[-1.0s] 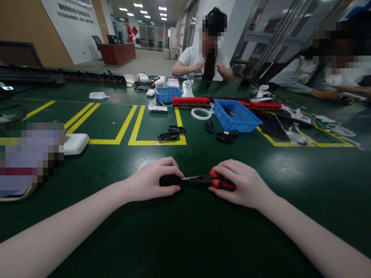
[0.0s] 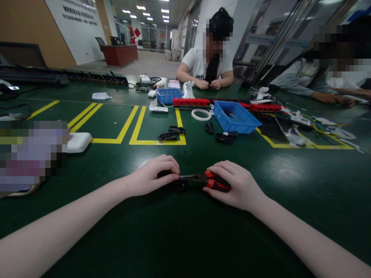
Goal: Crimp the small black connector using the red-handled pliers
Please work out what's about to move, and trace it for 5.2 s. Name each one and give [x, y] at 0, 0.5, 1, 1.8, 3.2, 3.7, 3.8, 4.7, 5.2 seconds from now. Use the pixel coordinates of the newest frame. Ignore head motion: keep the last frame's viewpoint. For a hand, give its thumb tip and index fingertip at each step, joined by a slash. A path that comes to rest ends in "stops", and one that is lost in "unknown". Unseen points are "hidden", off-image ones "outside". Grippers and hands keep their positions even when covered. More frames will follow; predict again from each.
left hand: [177, 176]/[178, 179] [177, 175]/[178, 179] [175, 174]/[183, 171] [177, 191]/[185, 178] unknown

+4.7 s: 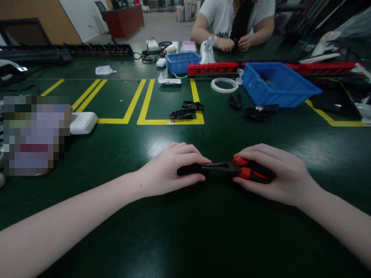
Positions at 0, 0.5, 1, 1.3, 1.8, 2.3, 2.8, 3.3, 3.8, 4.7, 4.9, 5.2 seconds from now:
red-handled pliers: [239, 169] [238, 169] [236, 166] [238, 167] [237, 176] [235, 178] [239, 171] [242, 171] [239, 171] [241, 170] [242, 168] [242, 167]
small black connector: [191, 169] [185, 168] [182, 165] [184, 169] [191, 173] [193, 174] [190, 171] [188, 170] [189, 167] [190, 170] [195, 175] [197, 173]
left hand: [201, 173]/[212, 165] [201, 170]/[205, 170] [193, 163]/[198, 161] [188, 180]/[196, 158] [192, 183]/[201, 163] [195, 184]/[202, 165] [203, 182]/[210, 170] [204, 175]/[206, 177] [202, 175]/[213, 152] [207, 185]/[213, 148] [209, 196]/[211, 144] [199, 180]/[209, 160]
right hand: [235, 177]/[233, 160] [235, 177]/[232, 159] [237, 170]/[232, 150] [241, 169]/[237, 151] [244, 175]/[233, 158] [242, 178]/[233, 163] [239, 178]/[234, 159] [240, 177]/[236, 158] [239, 176]/[235, 157] [239, 177]/[237, 160] stops

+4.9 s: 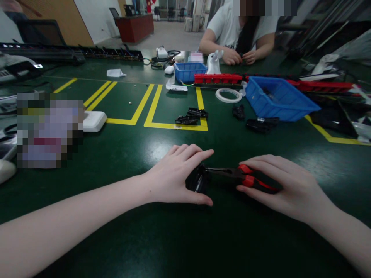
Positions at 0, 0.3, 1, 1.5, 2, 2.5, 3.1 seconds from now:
left hand: [210, 200]/[215, 151] [202, 184]/[212, 165] [197, 176]/[208, 165] stops

